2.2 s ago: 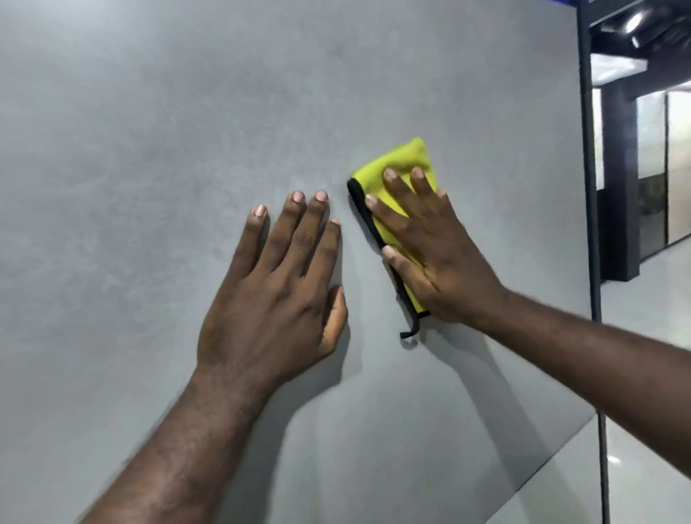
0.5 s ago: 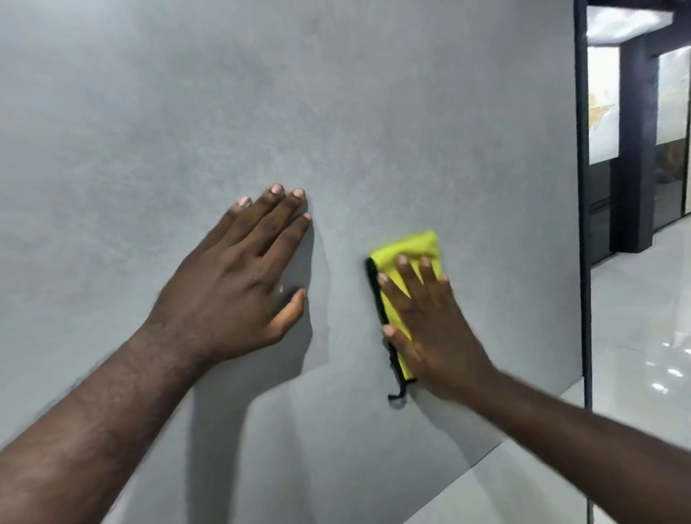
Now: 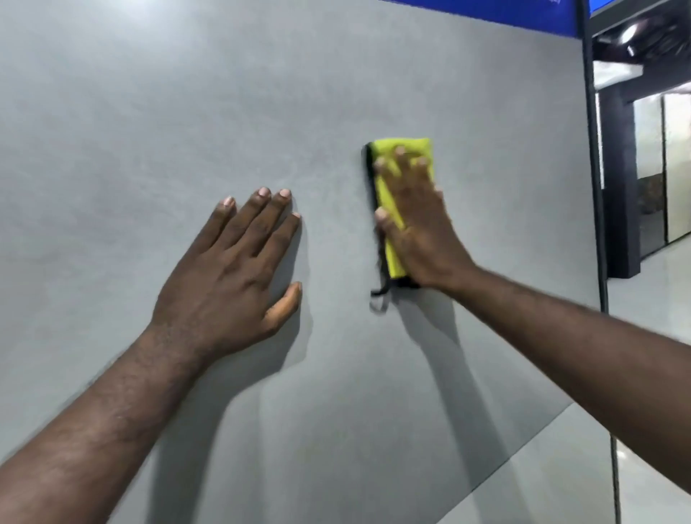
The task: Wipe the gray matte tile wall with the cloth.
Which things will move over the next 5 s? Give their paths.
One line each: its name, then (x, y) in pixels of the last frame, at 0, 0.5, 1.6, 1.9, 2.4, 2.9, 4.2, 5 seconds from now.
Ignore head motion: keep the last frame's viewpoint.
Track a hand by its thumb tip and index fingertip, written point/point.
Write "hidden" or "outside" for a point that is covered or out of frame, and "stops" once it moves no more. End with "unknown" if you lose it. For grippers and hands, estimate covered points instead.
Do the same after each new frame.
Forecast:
yellow cloth with black trim: (399, 210) (396, 210) (429, 395) (485, 411) (507, 453) (542, 434) (519, 437) (466, 426)
left hand: (292, 278)/(284, 207) (295, 297)/(283, 224) (320, 366)/(331, 298) (396, 388)/(404, 343) (470, 408)/(479, 373) (481, 401)/(488, 369) (480, 400)/(489, 371) (370, 389)/(382, 349)
right hand: (380, 210)/(385, 162) (386, 204)/(408, 161) (407, 389)/(438, 343) (460, 400)/(494, 365) (493, 446)/(531, 413) (534, 417)/(562, 392) (510, 425)/(537, 419) (453, 415)/(483, 401)

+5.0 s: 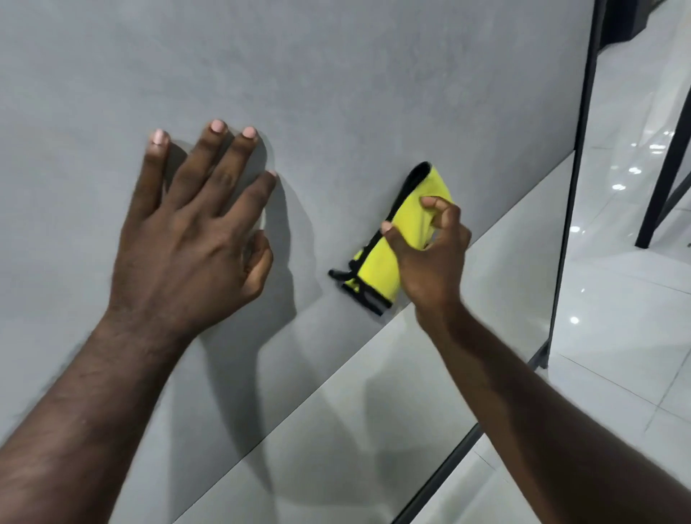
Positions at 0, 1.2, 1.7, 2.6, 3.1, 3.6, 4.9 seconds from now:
yellow cloth with black trim: (399, 238) (355, 326) (374, 282) (208, 247) outside outside outside
left hand: (251, 223)/(256, 166) (214, 291)/(218, 237) (216, 290)/(217, 235) outside outside outside outside
right hand: (384, 230)/(418, 207) (345, 325)/(380, 289) (372, 289)/(402, 249) (187, 239)/(190, 162) outside outside outside

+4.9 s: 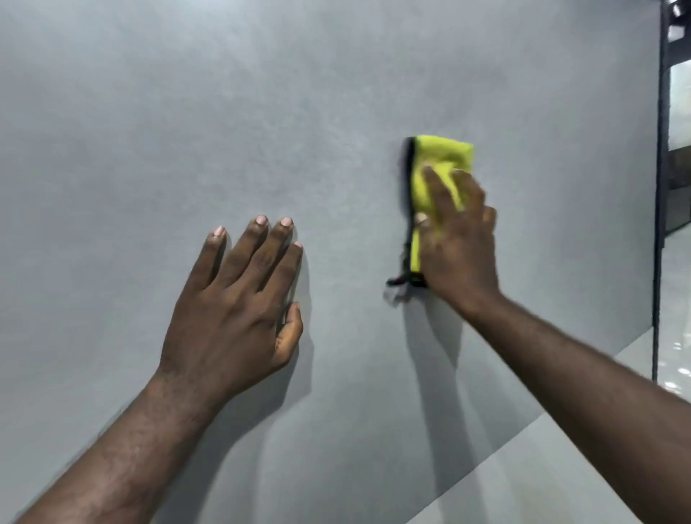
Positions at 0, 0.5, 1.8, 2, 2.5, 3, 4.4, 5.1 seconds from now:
yellow cloth with black trim: (436, 208) (383, 256) outside (403, 495) outside outside (182, 256) (92, 281)
left hand: (276, 297)/(275, 238) (133, 374)/(136, 303) (298, 476)/(324, 427) (298, 476)/(323, 428) (297, 478)/(324, 428) (293, 477)/(318, 429) outside outside
right hand: (429, 218)/(437, 173) (362, 251)/(382, 200) outside/(422, 512) (408, 498)/(437, 479) outside/(441, 509) outside (194, 268)/(181, 205) (99, 309)/(53, 245)

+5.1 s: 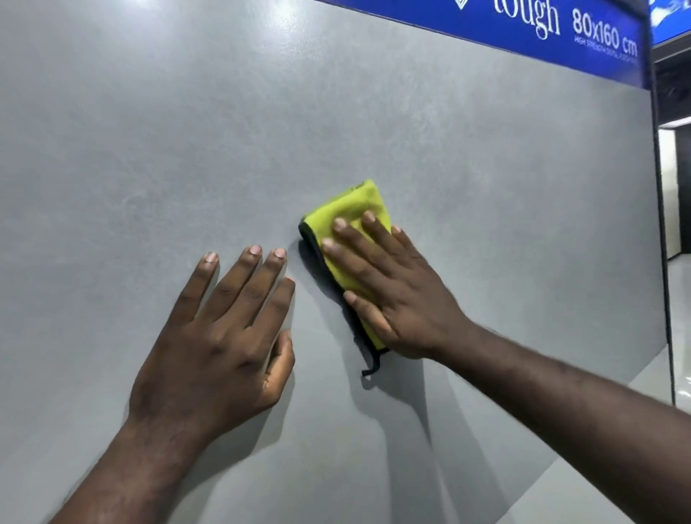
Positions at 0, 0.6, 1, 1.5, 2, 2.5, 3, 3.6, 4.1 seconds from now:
yellow cloth with black trim: (358, 263) (415, 250) (427, 365) outside outside outside outside outside (254, 447)
left hand: (271, 321)/(272, 270) (265, 328)/(266, 273) (279, 358)/(281, 287) outside/(348, 474) outside/(347, 477) outside/(348, 478) outside/(347, 480) outside/(261, 489) outside/(15, 397)
right hand: (353, 285)/(341, 235) (400, 233)/(426, 199) (417, 346)/(450, 323) outside/(436, 506) outside outside outside outside (219, 477)/(228, 392)

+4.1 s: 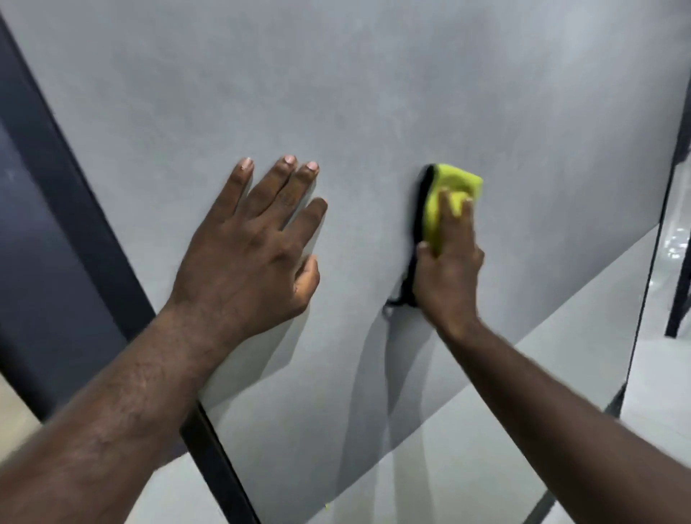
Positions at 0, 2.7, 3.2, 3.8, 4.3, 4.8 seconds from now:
yellow cloth with black trim: (443, 232) hidden hidden (321, 514) (324, 445) (415, 384)

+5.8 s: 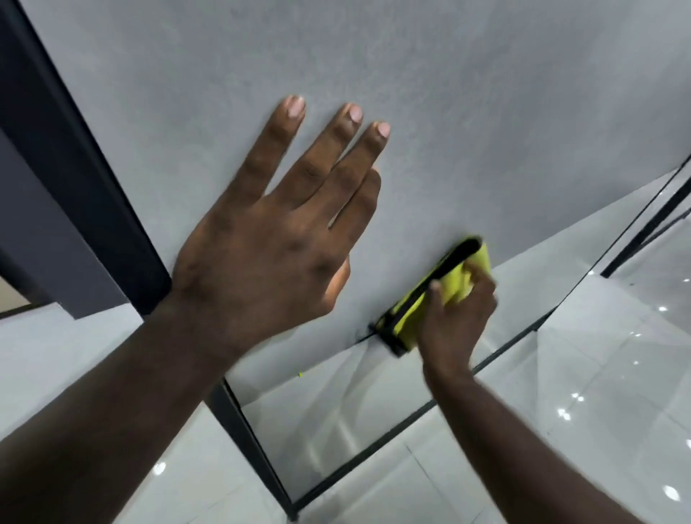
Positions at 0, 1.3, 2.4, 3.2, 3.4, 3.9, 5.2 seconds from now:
yellow cloth with black trim: (434, 295) (510, 281) outside outside outside (564, 221) (602, 224)
left hand: (337, 220)/(356, 151) (461, 202)/(496, 148) (472, 48)/outside (633, 6)/outside (622, 48)/outside (569, 158)/(607, 114) (631, 144)/(646, 115)
right hand: (427, 292)/(453, 270) (510, 276)/(527, 264) outside outside outside (559, 218)/(590, 199) (598, 211)/(616, 208)

